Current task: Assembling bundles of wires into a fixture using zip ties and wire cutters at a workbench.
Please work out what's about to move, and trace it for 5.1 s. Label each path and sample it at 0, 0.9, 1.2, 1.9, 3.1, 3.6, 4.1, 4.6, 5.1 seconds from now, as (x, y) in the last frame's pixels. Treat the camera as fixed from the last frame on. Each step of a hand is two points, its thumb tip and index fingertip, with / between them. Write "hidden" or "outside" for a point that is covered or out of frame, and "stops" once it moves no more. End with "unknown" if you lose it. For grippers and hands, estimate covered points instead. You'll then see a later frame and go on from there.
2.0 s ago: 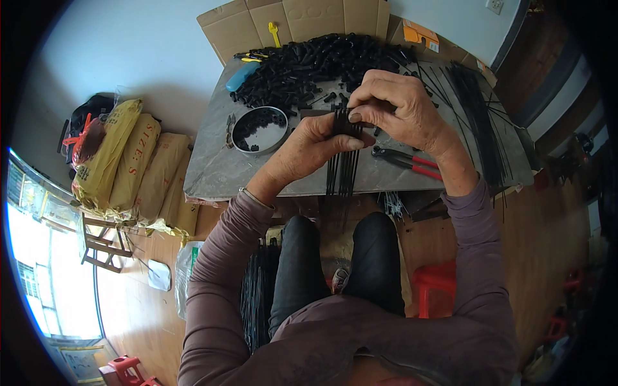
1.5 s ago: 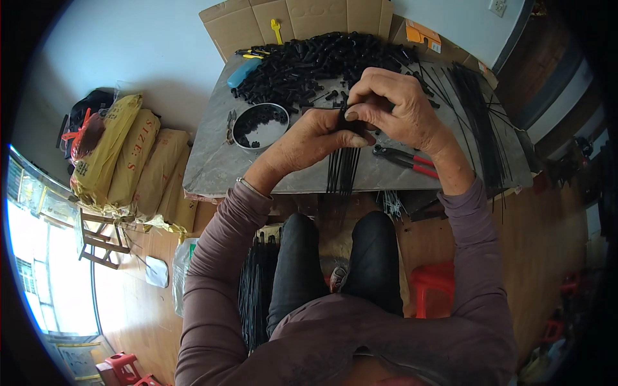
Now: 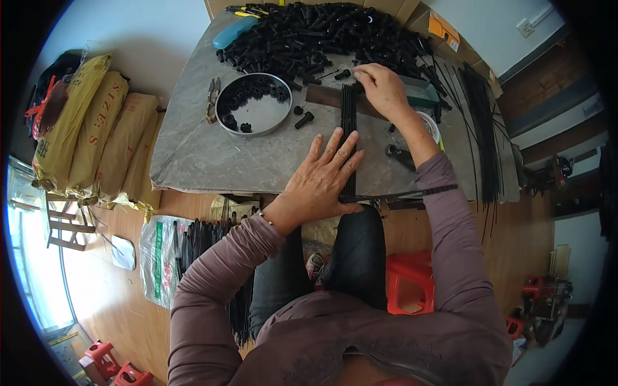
right hand: (360, 71)/(359, 67) (358, 87)/(355, 83) (364, 76)/(360, 73) (358, 92)/(356, 89) (361, 89)/(363, 86) (359, 95)/(357, 92) (358, 94)/(356, 92) (359, 93)/(362, 93) (359, 92)/(357, 87)

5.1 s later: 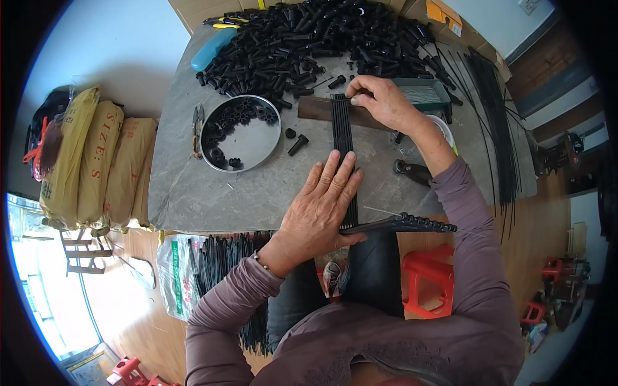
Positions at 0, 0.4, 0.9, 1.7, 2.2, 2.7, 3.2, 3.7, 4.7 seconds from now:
right hand: (359, 99)/(356, 93) (357, 100)/(355, 92) (359, 88)/(357, 84) (412, 91)/(413, 89) (383, 90)/(378, 88) (367, 96)/(360, 92) (368, 99)/(364, 96) (365, 99)/(363, 95) (367, 97)/(364, 88)

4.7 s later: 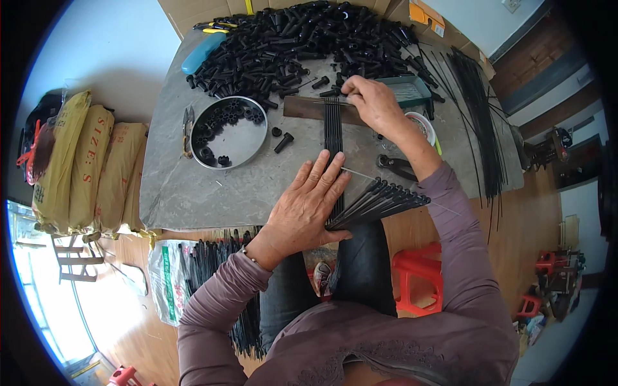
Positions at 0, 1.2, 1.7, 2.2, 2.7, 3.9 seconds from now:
bundle of black umbrella ribs: hidden (328, 167) (311, 270) (364, 314) (366, 206) (372, 284)
right hand: (350, 96)/(348, 87) (329, 146)/(320, 136) (337, 288)/(338, 289) (332, 317)/(326, 304) (324, 286)/(317, 266) (476, 270)/(430, 252)

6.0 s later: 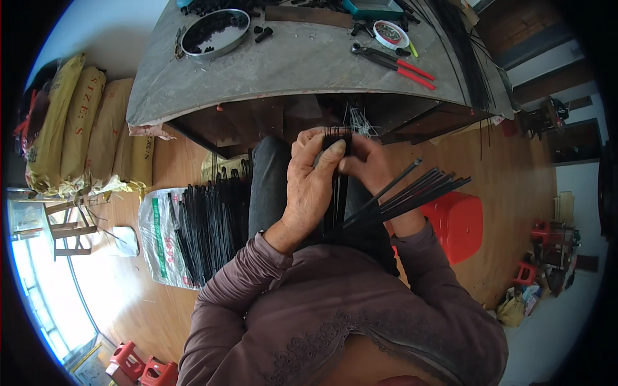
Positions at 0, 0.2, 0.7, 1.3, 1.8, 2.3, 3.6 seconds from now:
bundle of black umbrella ribs: (337, 198) (338, 195) (336, 199) (335, 175) (344, 175) (349, 184) (331, 192)
black plastic umbrella runner: hidden hidden hidden hidden hidden (322, 36) (281, 106)
left hand: (340, 147)/(343, 138) (345, 149)/(353, 139) (283, 58)/(312, 77) outside (305, 7)/(299, 1) (333, 55)/(329, 51) (313, 110)/(317, 99)
right hand: (338, 154)/(333, 137) (330, 163)/(321, 148) (323, 164)/(308, 164) (328, 150)/(316, 151) (336, 151)/(322, 150) (346, 151)/(335, 149) (331, 150)/(316, 152)

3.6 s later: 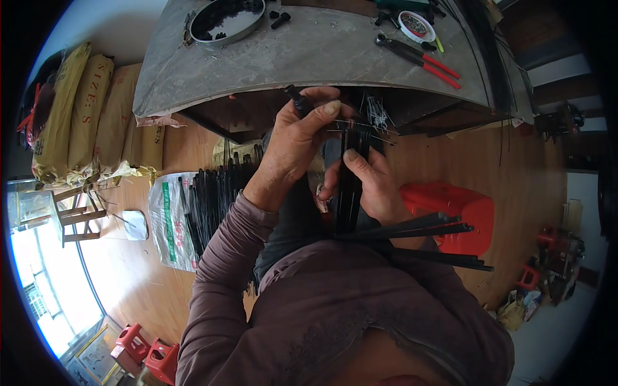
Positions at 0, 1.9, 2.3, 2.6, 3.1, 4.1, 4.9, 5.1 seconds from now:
bundle of black umbrella ribs: (348, 193) (348, 190) (350, 189) (349, 190) (350, 195) (346, 178) (343, 186) (344, 188)
thin metal tie wire: (363, 124) (361, 120) (365, 121) (365, 121) (365, 125) (357, 123) (348, 120) (351, 123)
black plastic umbrella runner: (298, 99) (298, 97) (298, 97) (294, 98) (296, 97) (300, 124) (308, 125) (312, 127)
left hand: (332, 106)/(337, 94) (332, 98)/(336, 92) (333, 100)/(335, 94) (332, 101)/(334, 97) (331, 103)/(335, 102) (332, 135)/(330, 125) (332, 131)/(332, 119) (332, 136)/(334, 125)
right hand: (350, 150)/(334, 149) (349, 146)/(334, 149) (348, 146)/(335, 149) (346, 148)/(334, 152) (344, 152)/(334, 146) (330, 162)/(333, 150) (330, 161)/(321, 166) (333, 163)/(320, 169)

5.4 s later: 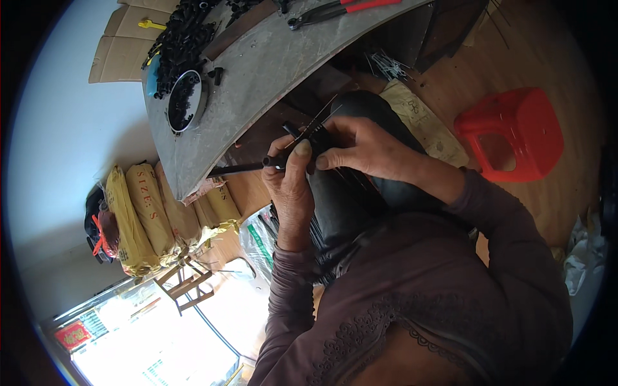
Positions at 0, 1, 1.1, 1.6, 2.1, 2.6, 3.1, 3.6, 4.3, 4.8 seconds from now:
thin metal tie wire: (314, 120) (315, 118) (314, 119) (309, 117) hidden hidden hidden hidden (326, 111) hidden
black plastic umbrella runner: (281, 160) (285, 105) (287, 102) (283, 106) (282, 108) (282, 111) (283, 110) (280, 111) (283, 112) (297, 110)
left hand: (301, 143)/(298, 137) (277, 95)/(299, 88) (279, 96)/(297, 84) (271, 103)/(285, 78) (269, 108)/(283, 81) (266, 110)/(280, 91) (270, 109)/(282, 91) (261, 110)/(281, 92) (311, 144)/(299, 121) (322, 149)/(318, 121)
right hand: (317, 161)/(314, 145) (315, 149)/(315, 145) (315, 147)/(318, 145) (310, 144)/(314, 145) (313, 142)/(314, 142) (312, 145)/(314, 144) (310, 147)/(309, 142) (311, 143)/(309, 145) (319, 161)/(323, 145) (334, 159)/(319, 155)

